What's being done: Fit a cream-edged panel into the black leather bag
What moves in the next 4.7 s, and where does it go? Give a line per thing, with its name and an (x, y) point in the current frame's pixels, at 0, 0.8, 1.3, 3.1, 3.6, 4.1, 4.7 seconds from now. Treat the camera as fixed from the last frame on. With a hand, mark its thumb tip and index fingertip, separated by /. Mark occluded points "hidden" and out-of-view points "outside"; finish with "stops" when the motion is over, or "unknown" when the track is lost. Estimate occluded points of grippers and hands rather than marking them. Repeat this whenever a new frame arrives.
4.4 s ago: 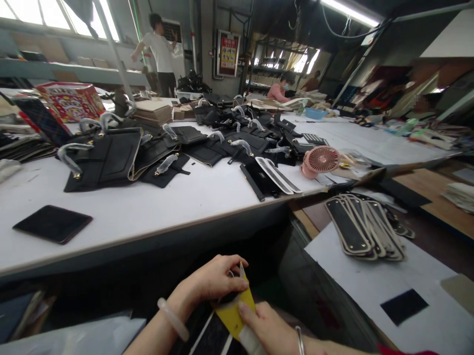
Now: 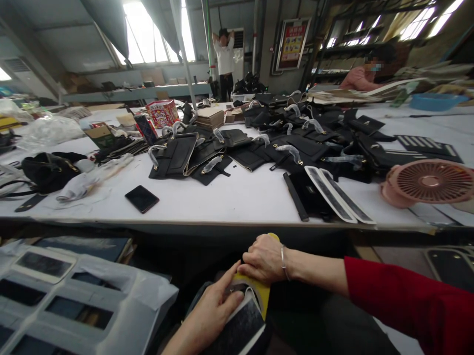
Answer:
yellow scraper tool: (259, 280) (262, 289) (267, 309) (252, 283) (204, 332) (164, 354) outside
black leather bag: (236, 323) (234, 330) (229, 348) (218, 354) outside outside outside
cream-edged black panel: (241, 327) (240, 333) (236, 350) (218, 354) outside outside outside
left hand: (240, 294)/(238, 265) (242, 293)/(249, 298) (243, 300)/(250, 312) unknown
right hand: (239, 268)/(253, 268) (239, 272)/(257, 277) (243, 284)/(261, 294) (246, 296)/(244, 266) (185, 332)/(205, 315) outside/(163, 342) outside/(164, 344)

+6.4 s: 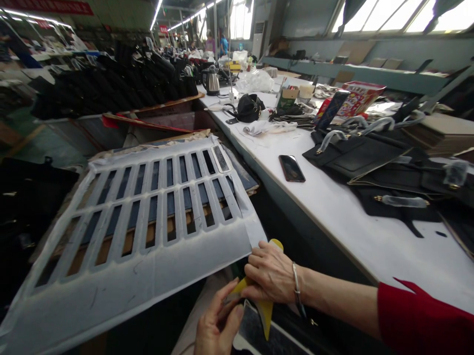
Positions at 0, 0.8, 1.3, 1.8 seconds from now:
yellow scraper tool: (261, 291) (274, 311) (289, 333) (263, 278)
black leather bag: (285, 337) (287, 354) outside (290, 347)
cream-edged black panel: (278, 343) (270, 353) outside (284, 353)
left hand: (239, 306)/(236, 285) (244, 315)/(246, 296) (242, 303)/(250, 293) (244, 302)/(251, 294)
right hand: (239, 298)/(254, 280) (249, 308)/(265, 296) (267, 305)/(285, 313) (247, 299)/(245, 281)

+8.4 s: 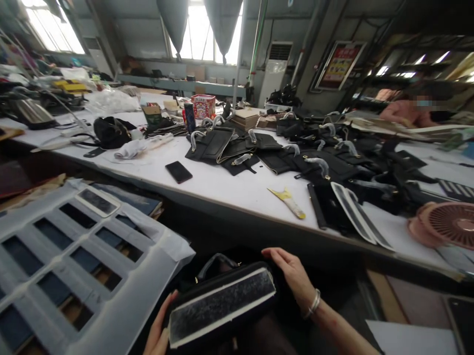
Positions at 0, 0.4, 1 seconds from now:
right hand: (270, 248)/(261, 254) (265, 267)/(258, 258) (267, 268)/(261, 257)

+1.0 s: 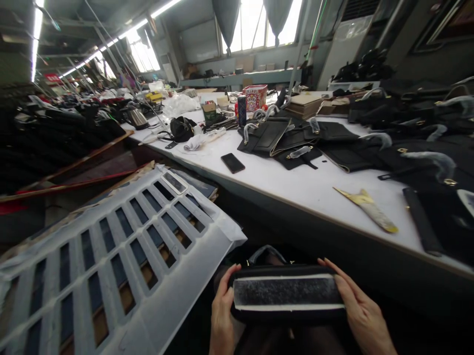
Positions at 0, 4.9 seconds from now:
left hand: (229, 282)/(236, 266) (230, 282)/(230, 296)
right hand: (337, 276)/(326, 262) (345, 278)/(351, 303)

